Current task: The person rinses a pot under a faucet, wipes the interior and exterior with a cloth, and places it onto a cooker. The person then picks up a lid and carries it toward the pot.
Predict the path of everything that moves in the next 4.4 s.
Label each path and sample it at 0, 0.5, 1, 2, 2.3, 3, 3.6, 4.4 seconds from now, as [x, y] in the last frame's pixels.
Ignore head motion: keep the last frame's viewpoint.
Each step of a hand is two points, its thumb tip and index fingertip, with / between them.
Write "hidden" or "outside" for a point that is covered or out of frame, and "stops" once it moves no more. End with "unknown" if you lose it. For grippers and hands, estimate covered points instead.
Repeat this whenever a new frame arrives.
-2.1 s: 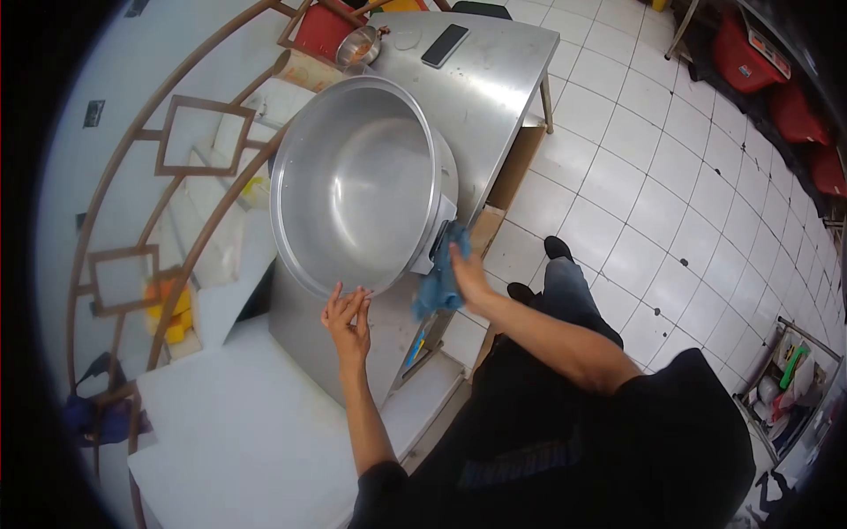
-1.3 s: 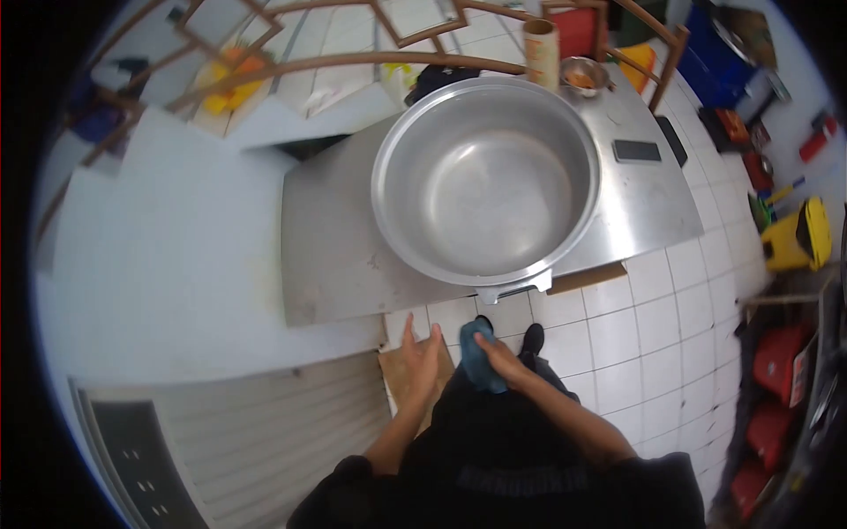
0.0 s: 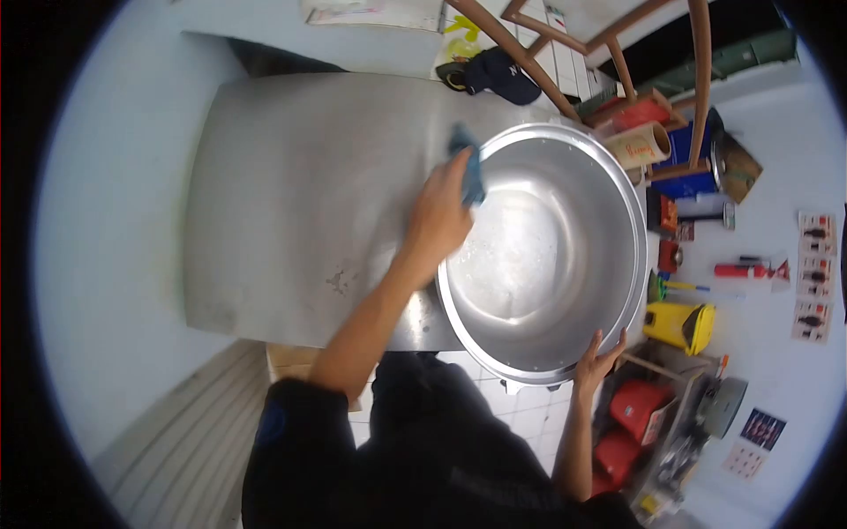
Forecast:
large aluminum pot: [543, 254] [551, 259] [564, 258] [555, 266] [557, 263] [572, 266] [578, 274] [545, 255]
blue cloth: [467, 165] [471, 190] [523, 247] [440, 250] [503, 188] [537, 154] [497, 307] [348, 271]
left hand: [457, 204]/[467, 149] [503, 216]/[508, 153] [528, 269]/[555, 256] [432, 264]/[448, 267] [507, 216]/[521, 186] [540, 169]/[560, 167] [545, 316]/[529, 303] [472, 159]/[458, 149]
right hand: [599, 330]/[624, 329] [594, 331]/[613, 328] [587, 336]/[608, 327] [592, 333]/[609, 328] [589, 331]/[610, 327] [585, 337]/[613, 332] [588, 334]/[619, 340] [560, 348]/[560, 352]

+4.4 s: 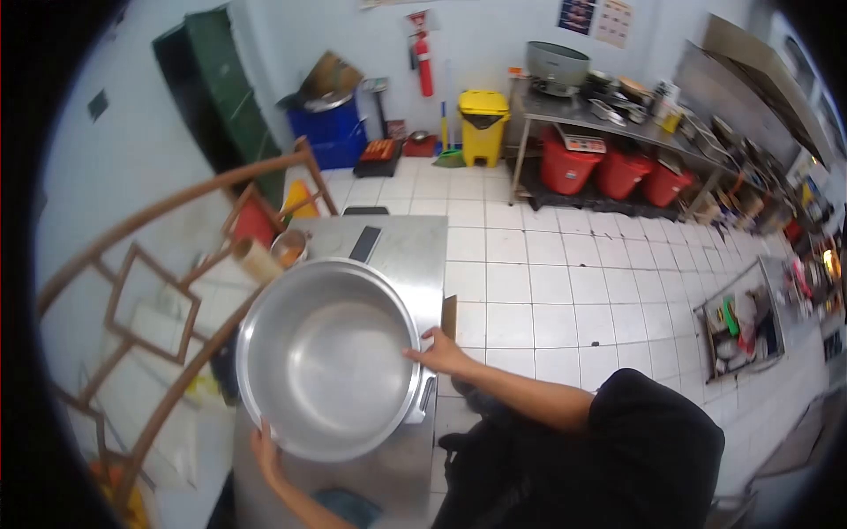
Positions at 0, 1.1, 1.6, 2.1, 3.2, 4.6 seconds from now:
large aluminum pot: [332, 360] [345, 364] [354, 364] [370, 371] [521, 180] [567, 32]
left hand: [261, 417]/[264, 417] [239, 391]/[260, 380] [271, 363]/[289, 359] [276, 381]/[295, 375] [437, 174]/[429, 184] [527, 15]/[524, 16]
right hand: [404, 352]/[426, 336] [438, 350]/[451, 351] [435, 349]/[448, 344] [443, 332]/[459, 322] [576, 180]/[579, 179] [602, 31]/[603, 33]

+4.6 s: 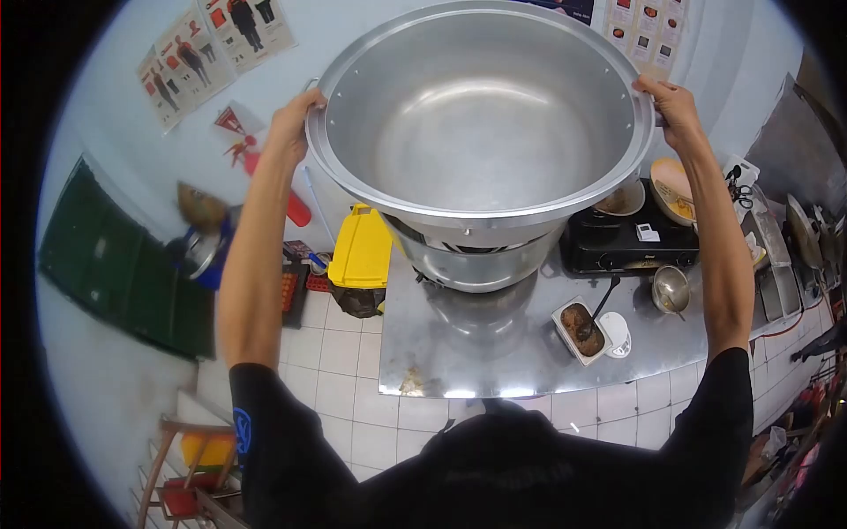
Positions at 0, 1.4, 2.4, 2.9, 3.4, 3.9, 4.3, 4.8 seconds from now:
large aluminum pot: [480, 122] [477, 177] [470, 169] stops
left hand: [323, 98]/[325, 100] [343, 162]/[347, 179] [364, 480]/[369, 483] [307, 431]/[310, 433] [242, 381]/[240, 386] [198, 259]/[192, 256] [198, 244]/[198, 241] [195, 246]/[195, 244]
right hand: [635, 83]/[636, 87] [575, 161]/[585, 166] [414, 405]/[429, 400] [444, 443]/[453, 454] [327, 348]/[332, 353] [346, 351]/[355, 356] [274, 345]/[286, 349] [263, 320]/[269, 326]

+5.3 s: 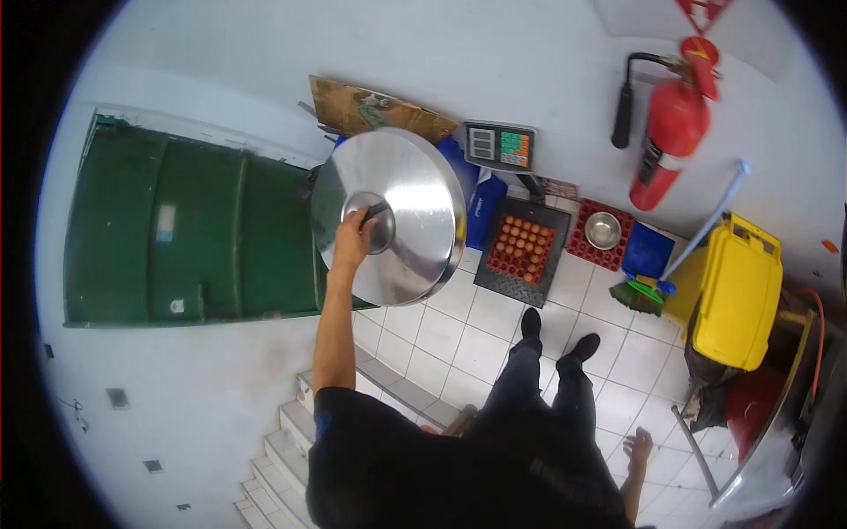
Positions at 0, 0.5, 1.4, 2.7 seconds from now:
round steel lid with black handle: [388, 216] hidden hidden outside
right hand: [638, 427]/[635, 427] [631, 452]/[628, 449] [625, 501]/[620, 498] outside

